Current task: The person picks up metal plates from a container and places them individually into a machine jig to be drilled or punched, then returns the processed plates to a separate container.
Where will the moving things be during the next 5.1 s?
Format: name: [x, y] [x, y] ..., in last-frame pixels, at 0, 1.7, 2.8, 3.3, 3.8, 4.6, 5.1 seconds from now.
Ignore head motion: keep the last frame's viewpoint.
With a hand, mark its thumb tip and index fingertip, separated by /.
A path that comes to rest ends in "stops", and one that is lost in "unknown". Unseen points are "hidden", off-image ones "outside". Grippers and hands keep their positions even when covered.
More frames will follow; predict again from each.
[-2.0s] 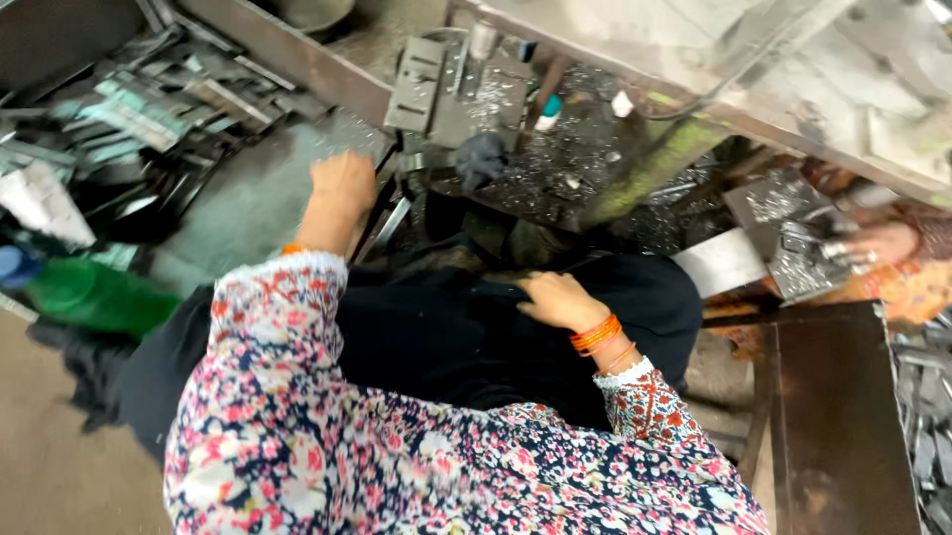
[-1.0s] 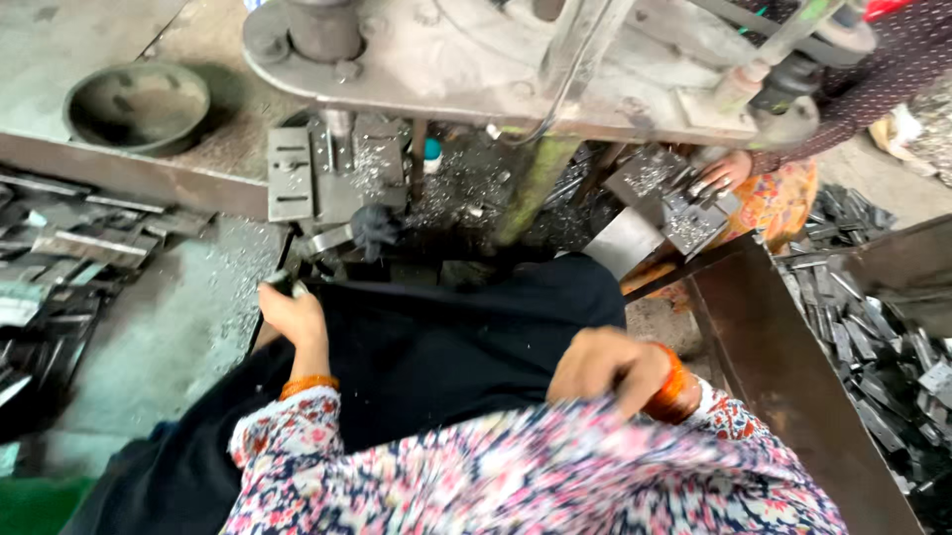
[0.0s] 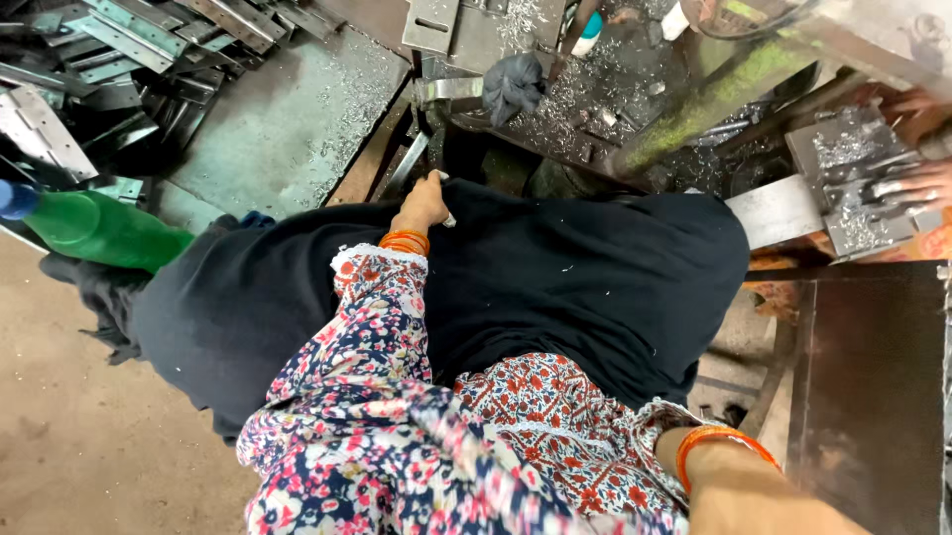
steel hinge plate: hidden hidden hidden hidden hidden outside [151, 18]
left hand: [446, 216]/[438, 180] [490, 168]/[480, 152] [26, 241]/outside [31, 247]/outside [46, 253]/[14, 271] [42, 251]/[9, 264] [48, 253]/[17, 264]
right hand: outside [666, 488]/[643, 475] [315, 200]/[302, 173] [291, 124]/[252, 86] [292, 101]/[257, 77] [177, 24]/[162, 25] [237, 59]/[228, 61]

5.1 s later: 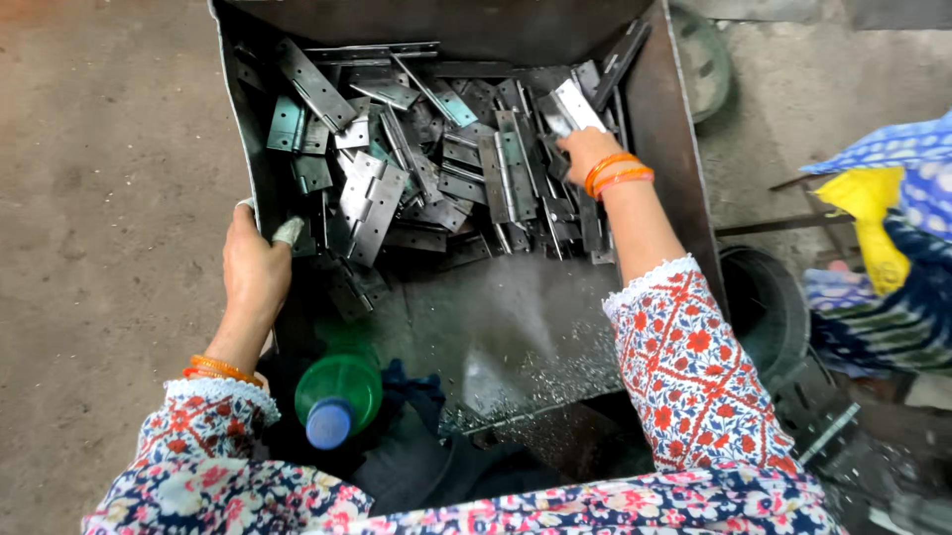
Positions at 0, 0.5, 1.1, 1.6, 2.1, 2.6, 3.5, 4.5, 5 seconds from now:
steel hinge plate: hidden hidden hidden hidden hidden hidden outside [745, 395] [781, 434]
steel hinge plate: [571, 110] [535, 328] [525, 388] stops
dark steel hinge plate: hidden hidden [582, 199] [582, 199] [587, 230] [564, 318] [651, 396] stops
left hand: [294, 226]/[260, 208] [289, 227]/[254, 209] [280, 237]/[260, 212] [285, 232]/[261, 212] [281, 239]/[267, 209] [281, 195]/[253, 173] [256, 193]/[203, 167] [703, 481]/[745, 456] [730, 450]/[770, 446]
right hand: [577, 165]/[566, 154] [615, 311]/[585, 288] [605, 139]/[586, 101] [580, 121]/[555, 97] [591, 186]/[562, 174] [573, 255]/[554, 227] outside [735, 426]/[732, 397] outside

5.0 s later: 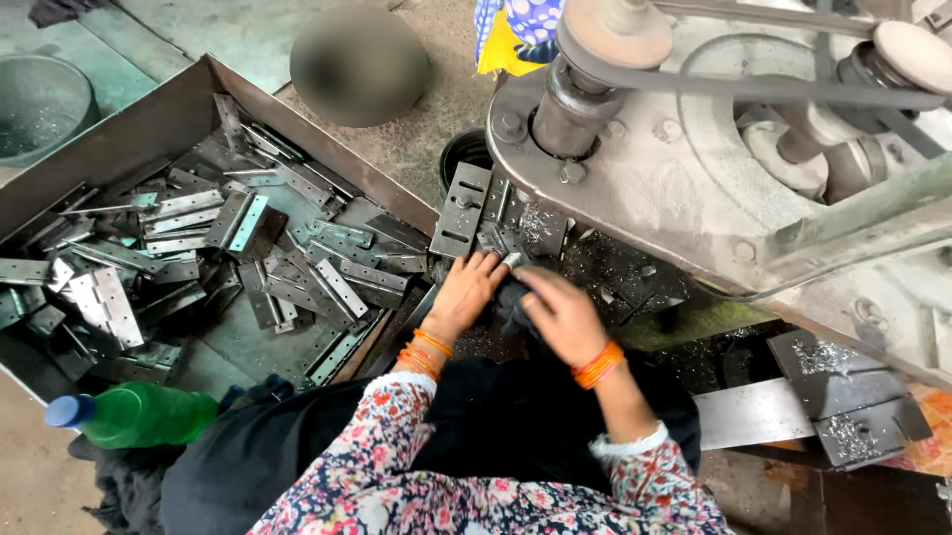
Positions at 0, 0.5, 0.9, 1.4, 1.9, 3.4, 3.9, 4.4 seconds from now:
machine lever with cloth-wrapped handle: [516, 305] [516, 328] [507, 337] [508, 327] [504, 377] [505, 339] [506, 358] [501, 388]
steel hinge plate: [498, 247] [506, 253] [494, 262] [490, 249] [501, 236] [496, 229] [498, 215] [498, 217]
left hand: [486, 282]/[502, 259] [480, 276]/[494, 256] [484, 309]/[481, 289] [479, 292]/[477, 276] [489, 273]/[487, 265] [491, 257]/[491, 245] [493, 251]/[493, 238] [493, 247]/[493, 231]
right hand: [527, 301]/[519, 271] [520, 355]/[516, 328] [499, 358]/[504, 327] [495, 354]/[516, 314] [491, 392]/[513, 341] [497, 360]/[509, 323] [493, 374]/[505, 330] [489, 412]/[503, 356]

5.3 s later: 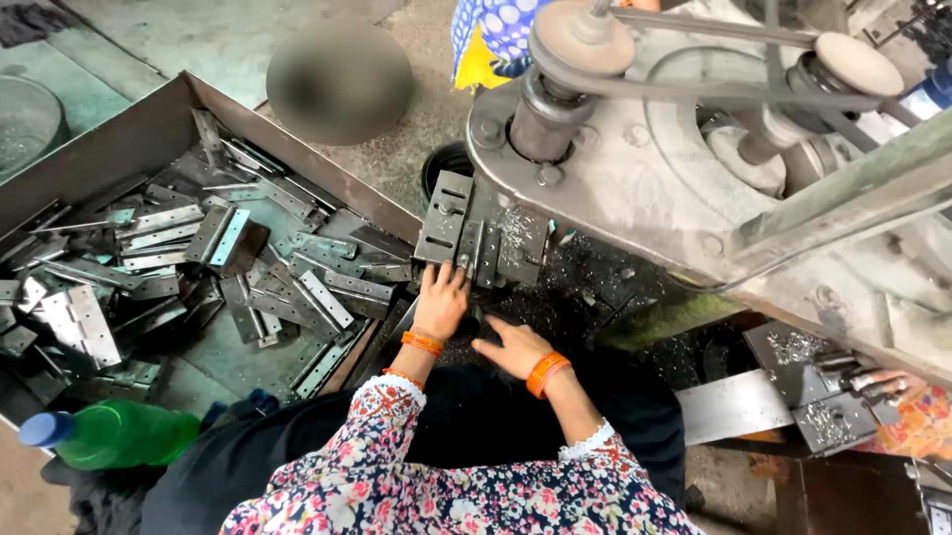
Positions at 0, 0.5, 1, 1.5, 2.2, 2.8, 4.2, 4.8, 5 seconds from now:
machine lever with cloth-wrapped handle: [488, 333] [510, 363] [510, 363] [499, 319] [501, 347] [503, 369] [502, 378] [503, 342] [499, 344]
steel hinge plate: [478, 253] [488, 282] [481, 270] [483, 244] [482, 226] [488, 203] [492, 182] hidden hidden
left hand: [463, 294]/[465, 275] [454, 277]/[454, 272] [438, 262]/[428, 241] [466, 282]/[471, 266] [472, 261]/[470, 252] [485, 241]/[483, 235] [486, 226]/[483, 216] [335, 311]/[298, 310] [331, 312]/[277, 311]
right hand: [478, 342]/[491, 314] [523, 286]/[530, 272] [493, 304]/[486, 285] [488, 325]/[492, 291] [492, 373]/[500, 325] [490, 385]/[495, 339] [496, 393]/[490, 358] [487, 356]/[489, 332] [487, 356]/[488, 333]

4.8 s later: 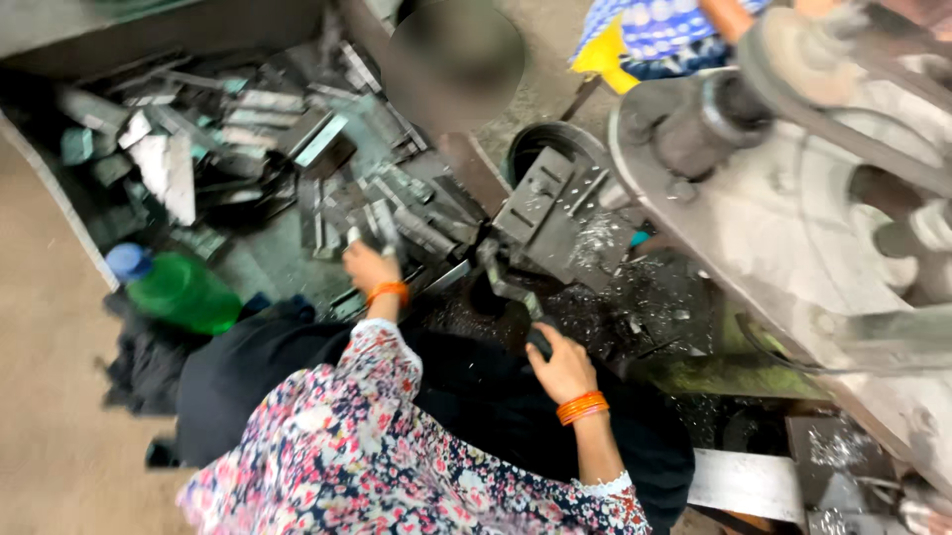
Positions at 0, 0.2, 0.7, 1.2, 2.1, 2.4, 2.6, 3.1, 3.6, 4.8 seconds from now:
machine lever with cloth-wrapped handle: [543, 339] [541, 339] [538, 339] [535, 342] [527, 356] [524, 354] [529, 339] [535, 336] [531, 339] [531, 345]
steel hinge plate: hidden hidden [411, 203] [556, 248] [559, 231] [557, 228] [561, 217] [573, 204] [577, 196] [550, 243]
left hand: [392, 250]/[359, 238] [387, 250]/[341, 232] [421, 226]/[390, 197] [531, 249]/[539, 220] [531, 261]/[539, 248] [532, 258]/[535, 244] [539, 247]/[539, 237] [550, 238]/[551, 230] [553, 230]/[557, 216] [521, 277]/[526, 260]
right hand: [529, 346]/[536, 325] [528, 347]/[536, 325] [524, 345]/[533, 324] [523, 347]/[532, 323] [509, 375]/[542, 330] [514, 367]/[543, 322] [517, 360]/[541, 318] [520, 351]/[541, 313] [520, 357]/[532, 325] [517, 349]/[530, 323]

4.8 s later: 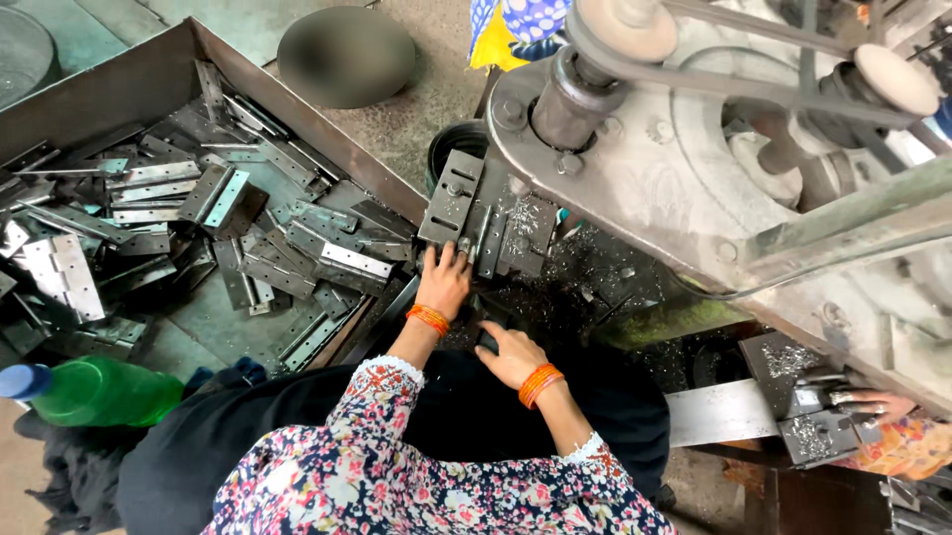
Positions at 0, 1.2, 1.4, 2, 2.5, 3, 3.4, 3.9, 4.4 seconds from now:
machine lever with cloth-wrapped handle: [489, 340] [507, 346] [501, 321] [498, 339] [494, 341] [492, 361] [482, 382] [495, 330] [499, 332]
steel hinge plate: [482, 239] [485, 239] [487, 225] [491, 215] [492, 200] [495, 190] [500, 183] hidden hidden
steel hinge plate: [354, 267] [354, 267] [354, 267] [354, 267] [354, 267] [354, 267] [354, 267] [355, 258] [378, 254]
left hand: [463, 279]/[465, 262] [471, 285]/[474, 261] [466, 263]/[472, 250] [474, 249]/[475, 241] [477, 235]/[477, 227] [480, 232]/[480, 222] [486, 219]/[486, 206] [378, 262]/[375, 239] [355, 257]/[367, 240]
right hand: [476, 348]/[483, 320] [491, 292]/[488, 265] [490, 324]/[501, 288] [488, 362]/[494, 319] [485, 363]/[487, 326] [485, 371]/[483, 338] [480, 391]/[477, 361] [484, 343]/[483, 325] [487, 349]/[485, 331]

